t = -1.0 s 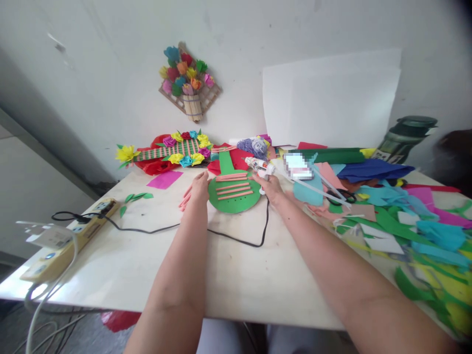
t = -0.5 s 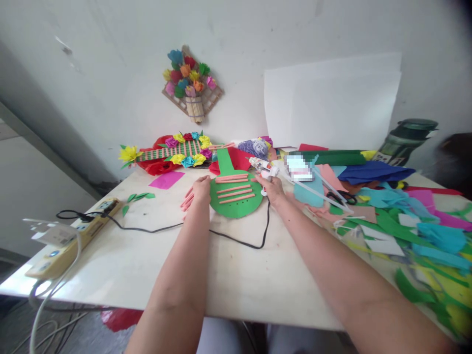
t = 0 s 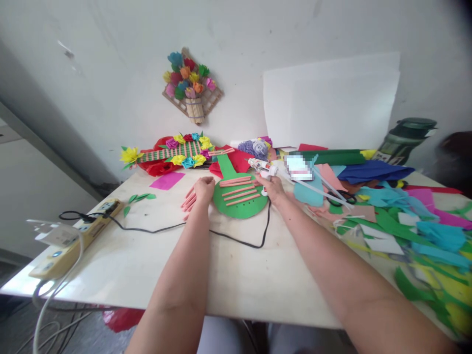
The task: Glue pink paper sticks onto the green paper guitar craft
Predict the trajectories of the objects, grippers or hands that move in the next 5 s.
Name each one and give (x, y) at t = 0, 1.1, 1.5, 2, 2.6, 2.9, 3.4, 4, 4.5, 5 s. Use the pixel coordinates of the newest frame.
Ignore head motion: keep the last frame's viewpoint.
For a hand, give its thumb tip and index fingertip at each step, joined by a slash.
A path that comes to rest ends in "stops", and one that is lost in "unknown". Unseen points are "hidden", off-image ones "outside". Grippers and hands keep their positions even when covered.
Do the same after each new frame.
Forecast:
pink paper stick: (235, 184) (237, 182) (236, 180) (245, 183) (245, 187) (244, 186) (223, 170) (225, 174) (225, 174) (222, 178)
left hand: (215, 180)/(216, 177) (229, 184)/(230, 185) (229, 182)/(228, 182) (237, 186)/(236, 184) (240, 188)/(236, 196) (240, 190)/(237, 195) (222, 176)/(220, 182) (223, 178)/(222, 182) (223, 178)/(222, 181) (219, 182)/(218, 185)

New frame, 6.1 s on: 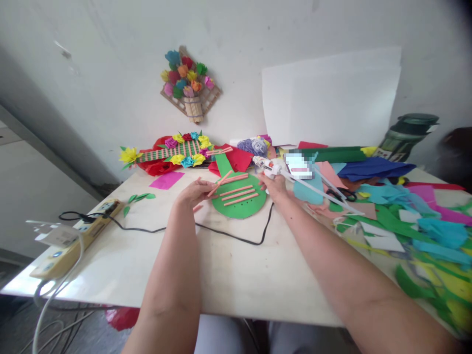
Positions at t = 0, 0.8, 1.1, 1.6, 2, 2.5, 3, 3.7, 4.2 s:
white hot glue gun: (268, 166) (268, 167) (268, 167) (262, 169) (260, 170) (256, 171) stops
right hand: (259, 175)/(260, 175) (259, 175)/(260, 175) (258, 175)/(259, 176) (255, 177)/(256, 177) (254, 176)/(256, 180) (252, 179)/(257, 179) stops

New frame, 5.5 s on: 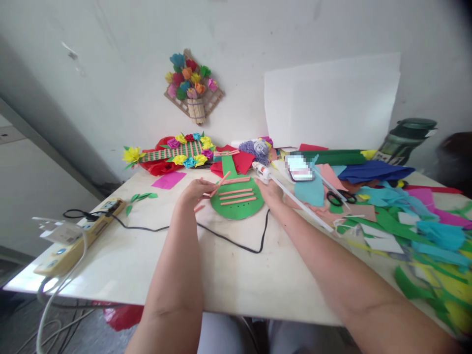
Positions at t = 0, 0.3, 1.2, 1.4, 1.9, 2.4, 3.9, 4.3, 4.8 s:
white hot glue gun: (262, 172) (261, 171) (255, 170) (255, 172) (253, 173) (253, 174) (256, 171) stops
pink paper stick: (220, 184) (220, 183) (224, 174) stops
right hand: (256, 179)/(261, 179) (255, 178)/(260, 178) (248, 178)/(249, 180) (247, 179)/(247, 182) (247, 180)/(246, 180) (245, 181)/(248, 185) (248, 178)/(249, 181) stops

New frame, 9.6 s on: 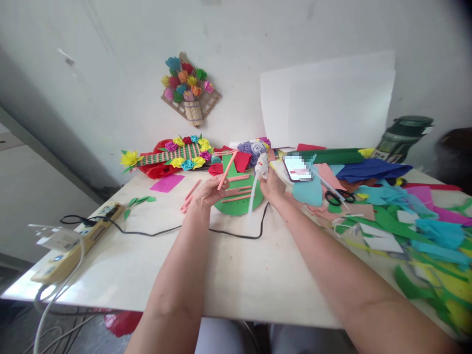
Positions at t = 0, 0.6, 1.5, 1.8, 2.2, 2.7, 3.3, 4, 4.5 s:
white hot glue gun: (262, 166) (261, 163) (258, 167) (254, 169) (251, 173) (249, 174) (247, 176) stops
pink paper stick: (227, 170) (241, 172) (224, 170) (220, 172) stops
left hand: (224, 179)/(223, 180) (240, 180)/(239, 181) (223, 178)/(222, 177) (218, 179)/(219, 177) stops
right hand: (262, 177)/(265, 171) (265, 175)/(268, 164) (253, 175)/(256, 174) (249, 179)/(253, 183) (243, 181)/(247, 184) (242, 182)/(245, 185) (240, 184)/(245, 186) (238, 187)/(245, 190) (238, 186)/(246, 190)

